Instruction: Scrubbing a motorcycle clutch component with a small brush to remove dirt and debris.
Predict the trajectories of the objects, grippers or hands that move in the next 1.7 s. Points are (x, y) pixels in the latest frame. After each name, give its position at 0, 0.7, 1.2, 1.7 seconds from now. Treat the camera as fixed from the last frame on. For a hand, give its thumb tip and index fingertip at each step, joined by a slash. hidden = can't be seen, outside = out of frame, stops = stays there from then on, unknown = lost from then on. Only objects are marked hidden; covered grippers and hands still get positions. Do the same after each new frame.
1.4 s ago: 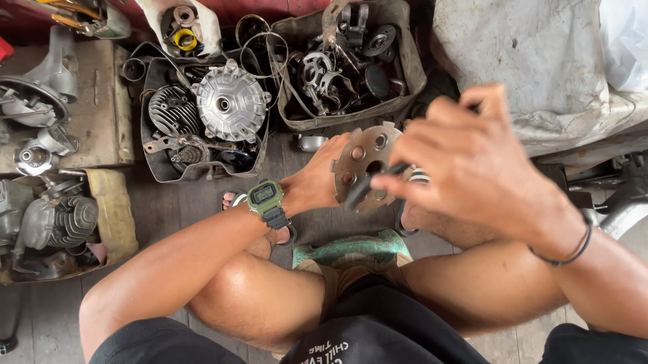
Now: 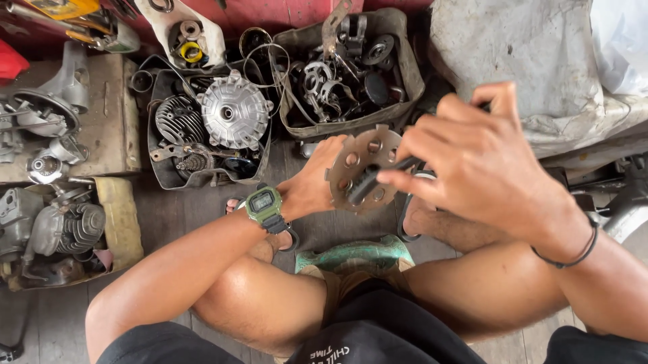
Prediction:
small black brush: (407, 164) (421, 135) (417, 145) (406, 162)
left hand: (376, 184)/(363, 170) (377, 174)/(371, 163) (367, 185)/(348, 175) (373, 189)/(348, 177)
right hand: (380, 170)/(420, 151) (383, 153)/(424, 137) (381, 167)/(417, 145) (377, 173)/(420, 154)

